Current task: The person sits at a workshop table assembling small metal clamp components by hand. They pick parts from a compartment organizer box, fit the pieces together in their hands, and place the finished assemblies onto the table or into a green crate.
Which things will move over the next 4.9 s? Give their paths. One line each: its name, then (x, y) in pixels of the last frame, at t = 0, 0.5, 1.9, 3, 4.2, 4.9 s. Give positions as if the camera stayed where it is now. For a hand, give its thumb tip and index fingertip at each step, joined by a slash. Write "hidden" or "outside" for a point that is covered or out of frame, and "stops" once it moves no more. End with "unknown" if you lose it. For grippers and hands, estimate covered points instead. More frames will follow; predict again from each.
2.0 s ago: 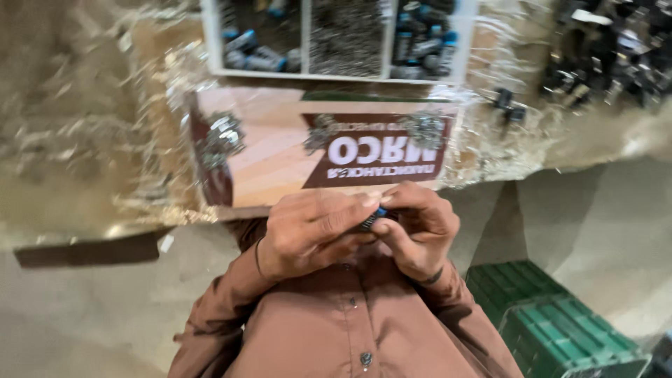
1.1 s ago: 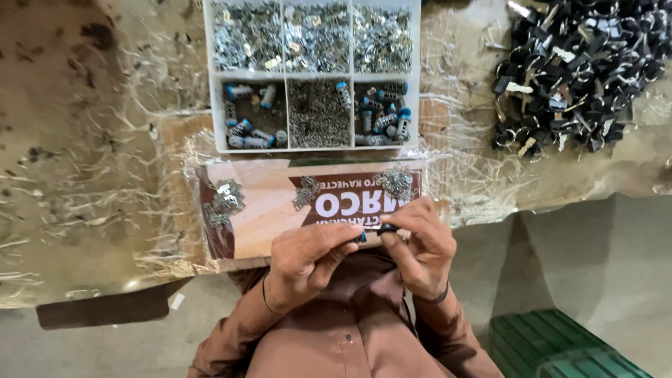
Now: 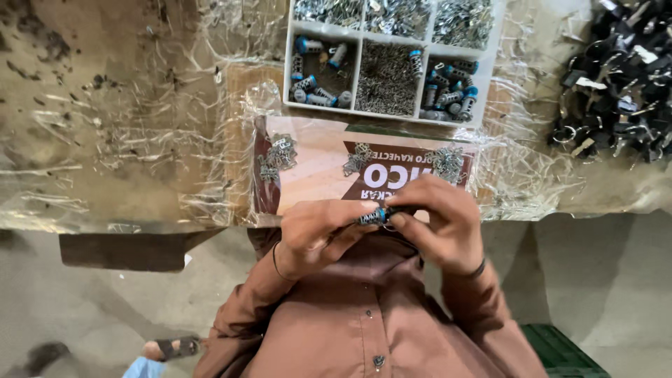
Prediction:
grey lock cylinder with blue cap: (416, 63) (416, 63) (416, 63) (412, 61) (368, 94) (371, 98)
left hand: (366, 225)/(363, 209) (345, 200)/(334, 180) (385, 144)/(382, 109) (394, 120)/(386, 74) (374, 106)/(366, 78) (376, 109)/(365, 83)
right hand: (395, 218)/(392, 198) (438, 200)/(452, 144) (402, 81)/(418, 62) (416, 80)/(427, 70) (631, 6)/outside outside

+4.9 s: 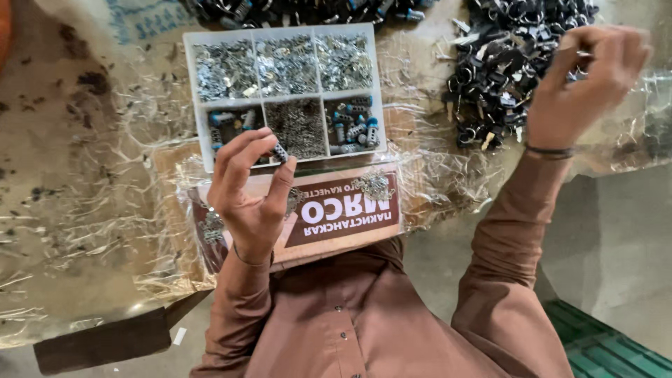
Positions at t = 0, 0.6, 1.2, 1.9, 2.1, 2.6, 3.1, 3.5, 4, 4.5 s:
grey lock cylinder with blue cap: (279, 151) (281, 152) (282, 154) (281, 152) (280, 152) (294, 195) (365, 227) (395, 242) (253, 250) (302, 251)
black-headed keys on a ring: hidden hidden (456, 51) (605, 69) (458, 163) (429, 160) (422, 160) stops
left hand: (289, 158)/(268, 141) (292, 158)/(272, 141) (292, 162)/(272, 144) (292, 158)/(274, 142) (288, 157)/(271, 144) (302, 203)/(284, 191) (361, 238)/(365, 223) (389, 256)/(398, 239) (274, 256)/(243, 242) (313, 259)/(293, 240)
right hand: (574, 22)/(573, 36) (456, 63)/(471, 35) (450, 58)/(457, 44) (601, 32)/(607, 22) (444, 161)/(448, 154) (428, 164)/(432, 154) (427, 180)/(429, 171) (387, 266)/(389, 246) (323, 248)/(324, 217) (325, 264)/(329, 227)

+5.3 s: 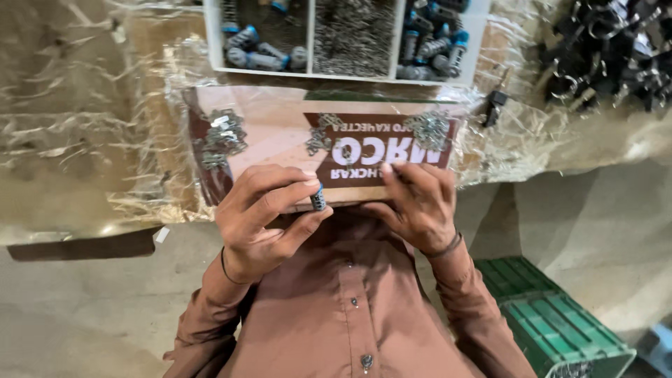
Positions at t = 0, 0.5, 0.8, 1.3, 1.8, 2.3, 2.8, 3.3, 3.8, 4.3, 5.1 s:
grey lock cylinder with blue cap: (317, 197) (375, 212) (377, 217) (373, 228) (370, 223) (355, 208) (352, 205) (374, 215) (378, 216) (374, 214) (338, 210)
small metal lock wafer: hidden (399, 220) (388, 224) (383, 221) hidden hidden hidden hidden hidden hidden hidden
small metal lock wafer: hidden hidden hidden hidden hidden hidden hidden (404, 231) (388, 218) (381, 211) hidden
left hand: (328, 207)/(312, 184) (376, 225)/(378, 198) (371, 225)/(378, 198) (366, 235)/(379, 208) (364, 233)/(374, 207) (358, 224)/(358, 191) (354, 223)/(350, 188) (374, 231)/(378, 199) (372, 227)/(382, 196) (372, 226)/(381, 200) (347, 228)/(335, 194)
right hand: (372, 203)/(390, 170) (408, 222)/(408, 213) (386, 223)/(399, 218) (382, 214)/(393, 220) (380, 222)/(385, 210) (376, 178)/(397, 153) (365, 206)/(371, 186) (421, 226)/(414, 223) (388, 218)/(399, 216) (386, 216)/(399, 205) (368, 219)/(366, 211)

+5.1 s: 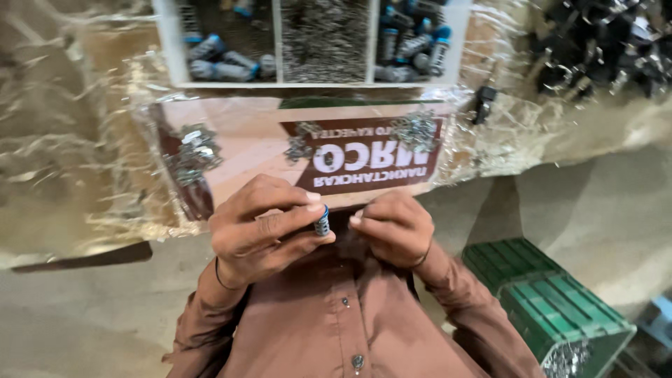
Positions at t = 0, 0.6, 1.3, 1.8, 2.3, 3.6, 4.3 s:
grey lock cylinder with blue cap: (321, 220) (349, 223) (320, 236) (210, 235) (313, 237) (341, 233) (350, 220)
left hand: (332, 237)/(317, 205) (346, 236)/(345, 206) (325, 251)/(314, 226) (237, 248)/(190, 227) (322, 251)/(307, 223) (346, 242)/(334, 216) (326, 221)/(338, 207)
right hand: (358, 222)/(354, 216) (375, 228)/(379, 222) (333, 209)/(337, 188) (298, 208)/(301, 169) (355, 221)/(351, 218) (375, 223)/(371, 200) (364, 222)/(365, 197)

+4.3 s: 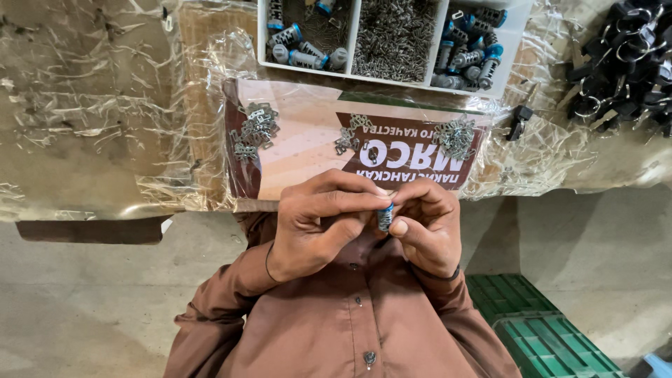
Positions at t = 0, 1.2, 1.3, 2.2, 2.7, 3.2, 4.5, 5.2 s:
grey lock cylinder with blue cap: (385, 216) (289, 208) (320, 204) (364, 222) (343, 208) (375, 226) (393, 196) (394, 210)
black-headed keys on a ring: (519, 120) (519, 120) (519, 120) (519, 120) (519, 120) (519, 120) (520, 126) (428, 210)
left hand: (366, 213)/(382, 199) (302, 218)/(279, 193) (326, 218)/(314, 193) (360, 237)/(362, 206) (345, 219)/(339, 191) (374, 244)/(375, 210) (375, 202)/(391, 191) (389, 217)/(395, 199)
right hand: (396, 221)/(398, 199) (353, 221)/(361, 212) (372, 227)/(375, 222) (378, 222)/(385, 208) (365, 203)/(373, 190) (383, 229)/(394, 223) (513, 106)/(543, 106) (425, 212)/(444, 194)

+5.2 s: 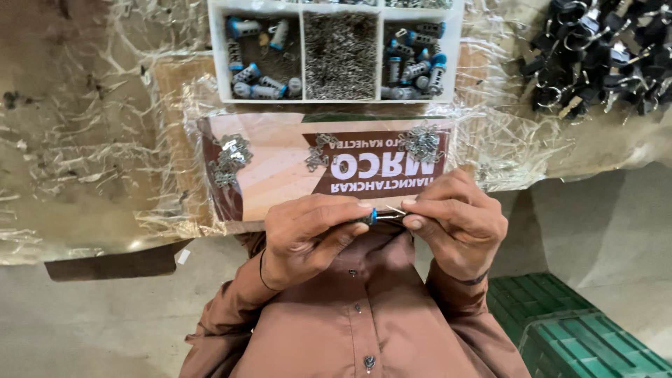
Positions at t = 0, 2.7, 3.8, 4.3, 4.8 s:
black-headed keys on a ring: hidden outside (496, 115) stops
grey lock cylinder with blue cap: hidden hidden hidden (364, 82) (338, 45)
left hand: (364, 224)/(364, 207) (335, 210)/(325, 192) (439, 172)/(472, 136) (365, 109)/(363, 55) (340, 72)/(326, 16)
right hand: (399, 216)/(412, 197) outside (484, 180)/(483, 155) (394, 64)/(407, 35) (360, 41)/(365, 20)

